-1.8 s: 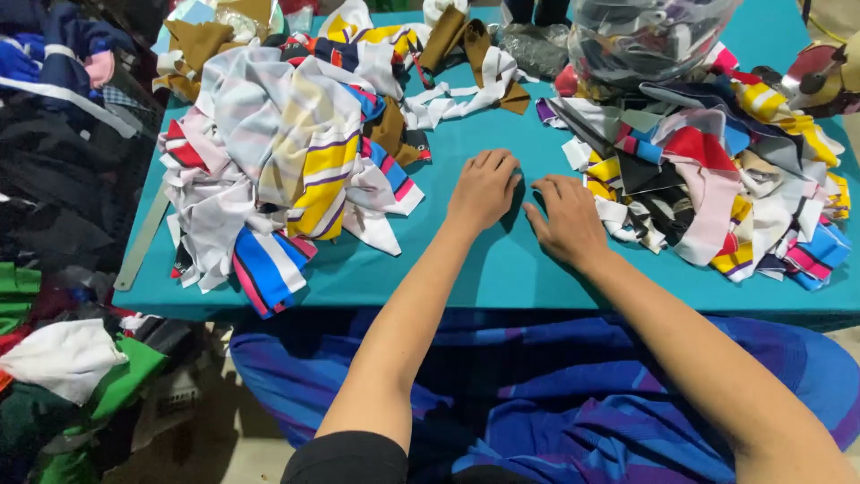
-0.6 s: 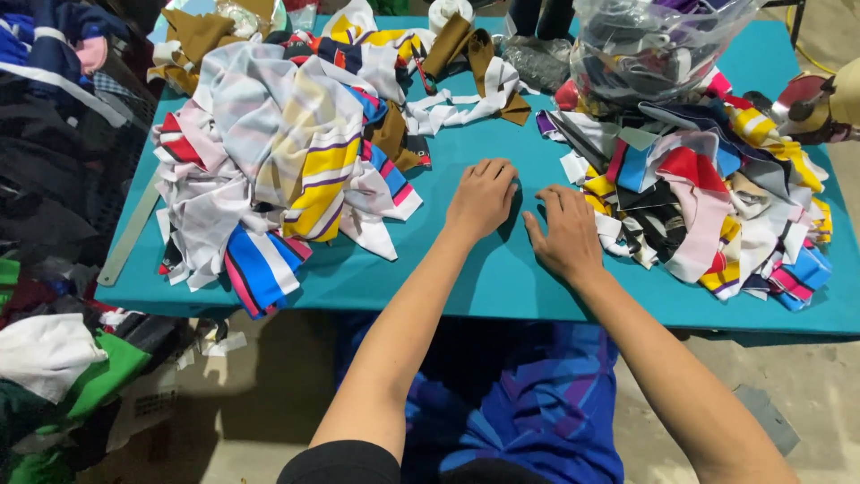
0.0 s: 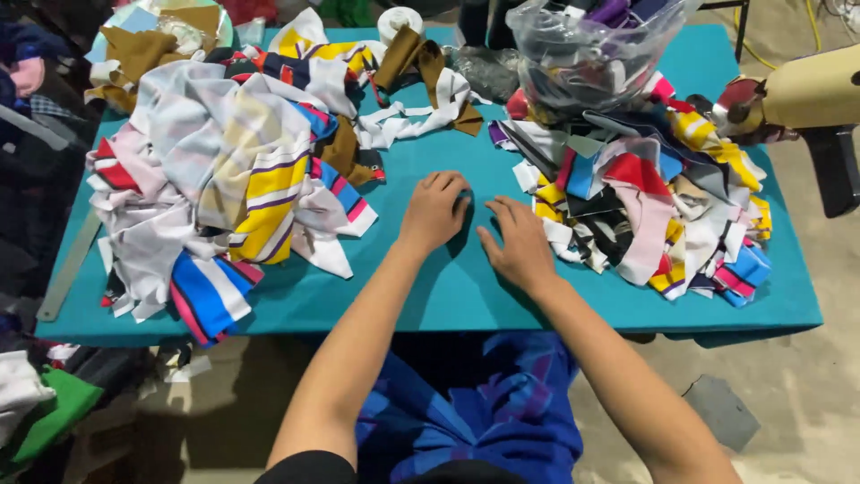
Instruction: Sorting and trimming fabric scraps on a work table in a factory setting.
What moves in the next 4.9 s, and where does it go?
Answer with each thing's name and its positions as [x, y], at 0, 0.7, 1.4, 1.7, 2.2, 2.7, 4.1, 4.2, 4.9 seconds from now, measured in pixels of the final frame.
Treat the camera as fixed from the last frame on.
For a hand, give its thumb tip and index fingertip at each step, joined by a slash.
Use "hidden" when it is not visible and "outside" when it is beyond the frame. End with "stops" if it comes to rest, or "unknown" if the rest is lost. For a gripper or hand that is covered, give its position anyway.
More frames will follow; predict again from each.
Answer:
black fabric strip with white edges: [595, 210] [590, 210] [559, 215] [482, 223] [463, 250] [441, 269] [456, 259] [447, 246] [473, 250]
left hand: [466, 198]/[467, 193] [534, 177]/[547, 162] [525, 205]/[525, 201] [393, 205]/[396, 201] [380, 246]/[380, 246] [380, 245]/[380, 246] [369, 244]/[371, 241] [356, 239]/[353, 231] [462, 260]/[463, 267]
right hand: [478, 227]/[487, 203] [574, 211]/[587, 195] [518, 240]/[506, 229] [538, 250]/[556, 214] [544, 247]/[553, 225] [514, 253]/[504, 249] [532, 250]/[530, 225] [531, 242]/[527, 207] [542, 231]/[515, 210]

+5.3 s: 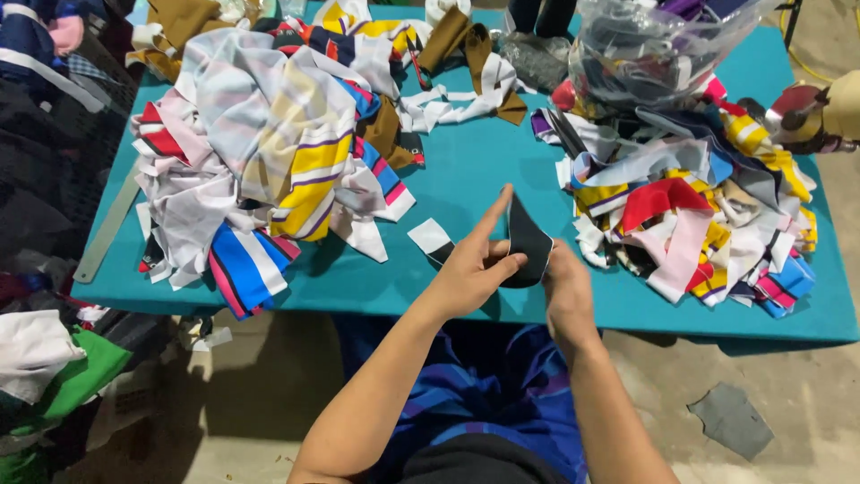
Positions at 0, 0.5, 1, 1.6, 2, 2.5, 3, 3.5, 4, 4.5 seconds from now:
black fabric strip with white edges: [527, 246] [528, 263] [540, 289] [498, 285] [511, 287] [476, 260] [474, 250] [475, 252] [464, 256] [469, 261]
left hand: [518, 256]/[509, 187] [477, 243]/[504, 226] [537, 315]/[518, 322] [517, 267]/[514, 280] [525, 287]/[528, 278] [445, 206]/[449, 211] [417, 214]/[418, 223] [414, 213]/[420, 224] [404, 211]/[411, 219] [410, 224]/[397, 202]
right hand: [553, 249]/[529, 250] [545, 283]/[527, 279] [547, 287]/[527, 279] [502, 295]/[476, 297] [502, 306]/[497, 305] [512, 311]/[513, 314] [531, 278]/[527, 277] [531, 274]/[524, 274] [526, 285]/[524, 286] [541, 293]/[542, 245]

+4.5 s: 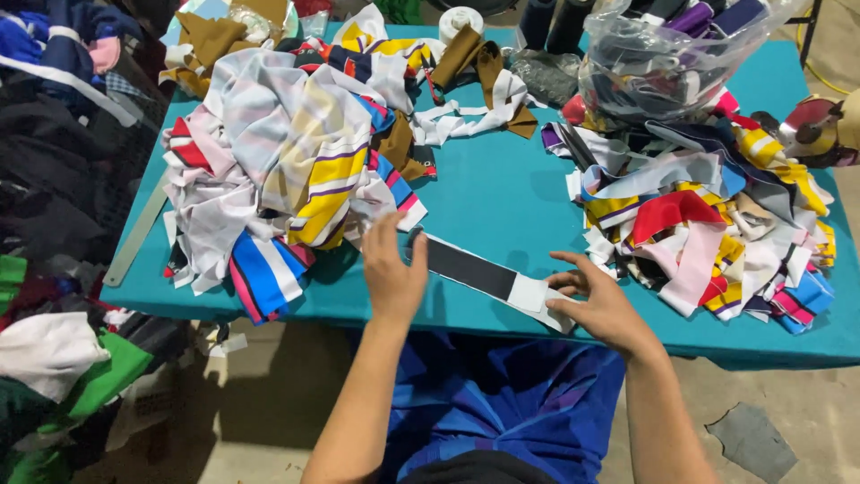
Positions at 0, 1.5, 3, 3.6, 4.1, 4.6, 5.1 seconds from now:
black fabric strip with white edges: [477, 273] [473, 271] [504, 291] [526, 281] [516, 275] [504, 275] [490, 279]
left hand: [420, 237]/[408, 215] [536, 282]/[533, 286] [417, 283]/[409, 291] [448, 281]/[441, 275] [448, 281]/[450, 276] [443, 276]/[447, 272] [449, 277]/[453, 268]
right hand: [549, 305]/[549, 258] [562, 280]/[550, 288] [604, 283]/[602, 282] [631, 267]/[632, 264] [595, 254]/[596, 250] [453, 277]/[452, 270] [532, 274]/[539, 277]

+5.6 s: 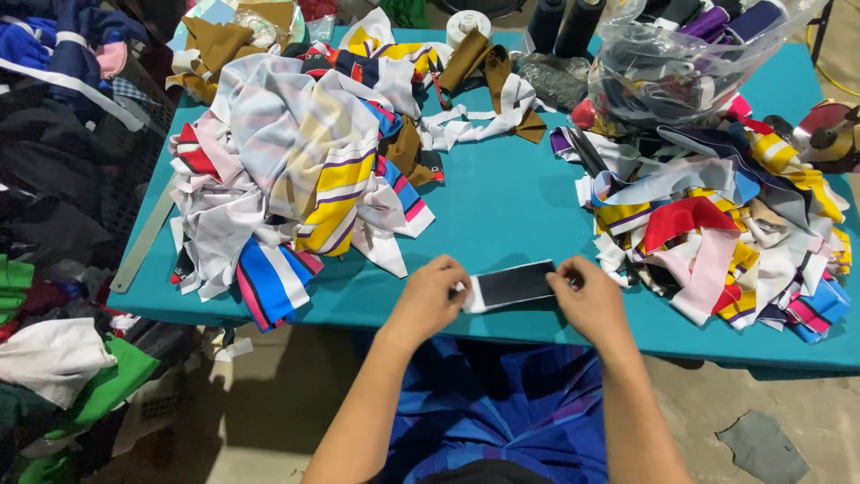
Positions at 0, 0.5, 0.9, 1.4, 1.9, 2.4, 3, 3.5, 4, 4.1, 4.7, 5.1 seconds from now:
left hand: [462, 295]/[468, 292] [493, 300]/[494, 302] [488, 291]/[493, 285] [496, 296]/[492, 294] [491, 296]/[494, 289] [494, 292]/[501, 284] [508, 296]/[514, 301] [500, 287]/[507, 286] [518, 292]/[523, 279] [517, 286]/[521, 275] [521, 302]/[526, 273] [515, 296]/[520, 276]
right hand: [550, 276]/[555, 278] [549, 275]/[556, 273] [500, 309]/[499, 302] [541, 308]/[547, 280] [530, 290]/[535, 287] [544, 288]/[544, 280] [523, 287]/[521, 284] [523, 299]/[537, 283] [515, 301]/[524, 291] [521, 298]/[527, 277] [533, 288]/[528, 285] [528, 290]/[523, 287]

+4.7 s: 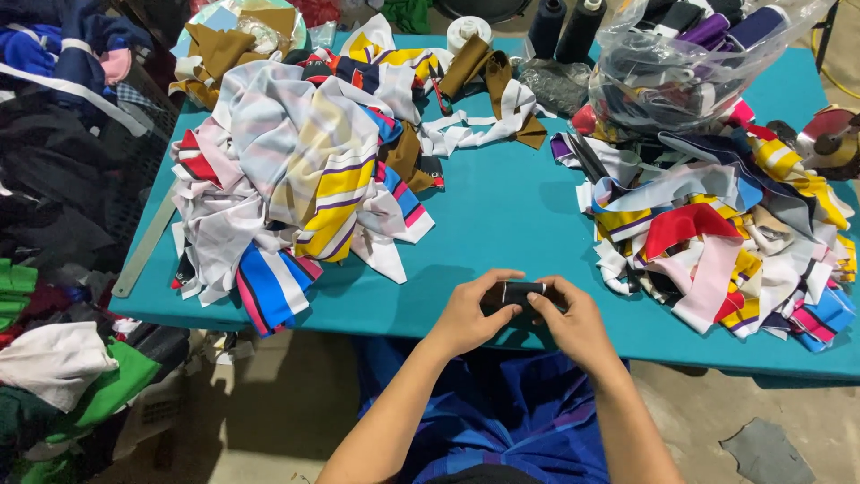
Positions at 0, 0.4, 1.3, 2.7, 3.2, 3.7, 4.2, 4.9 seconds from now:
black fabric strip with white edges: [523, 292] [521, 293] [516, 291] [516, 270] [511, 273] [727, 22] hidden hidden
left hand: [520, 308]/[525, 279] [515, 302]/[520, 281] [517, 297]/[522, 285] [524, 283]/[519, 269] [512, 271]/[505, 262] [516, 283]/[517, 283] [523, 288]/[526, 293] [637, 194]/[650, 169]
right hand: [533, 294]/[528, 291] [528, 296]/[523, 293] [528, 293]/[523, 286] [530, 298]/[523, 273] [529, 274]/[532, 267] [752, 2]/[761, 17] unknown

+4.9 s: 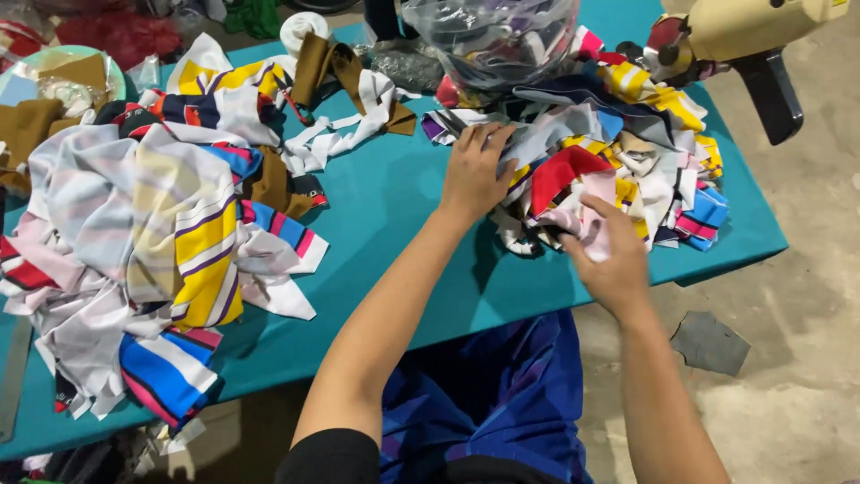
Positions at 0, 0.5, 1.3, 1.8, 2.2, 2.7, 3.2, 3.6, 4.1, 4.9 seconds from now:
long blue and pink striped fabric strip: [544, 134] [536, 159] [473, 191] [466, 226] [356, 215] [255, 293] [340, 262] stops
left hand: [511, 157]/[513, 129] [553, 188]/[549, 180] [410, 174]/[416, 179] [426, 239]/[438, 230] [204, 247]/[189, 244] outside [327, 250]/[323, 239] [442, 260]/[445, 240] [450, 225]/[446, 213] [454, 227]/[452, 222]
right hand: [565, 238]/[581, 198] [554, 215]/[564, 163] [542, 197]/[549, 169] [489, 202]/[497, 195] [507, 208]/[508, 171] [506, 205]/[510, 174] [462, 223]/[464, 205] [467, 220]/[468, 207] [468, 213]/[466, 210] [461, 226]/[457, 233]

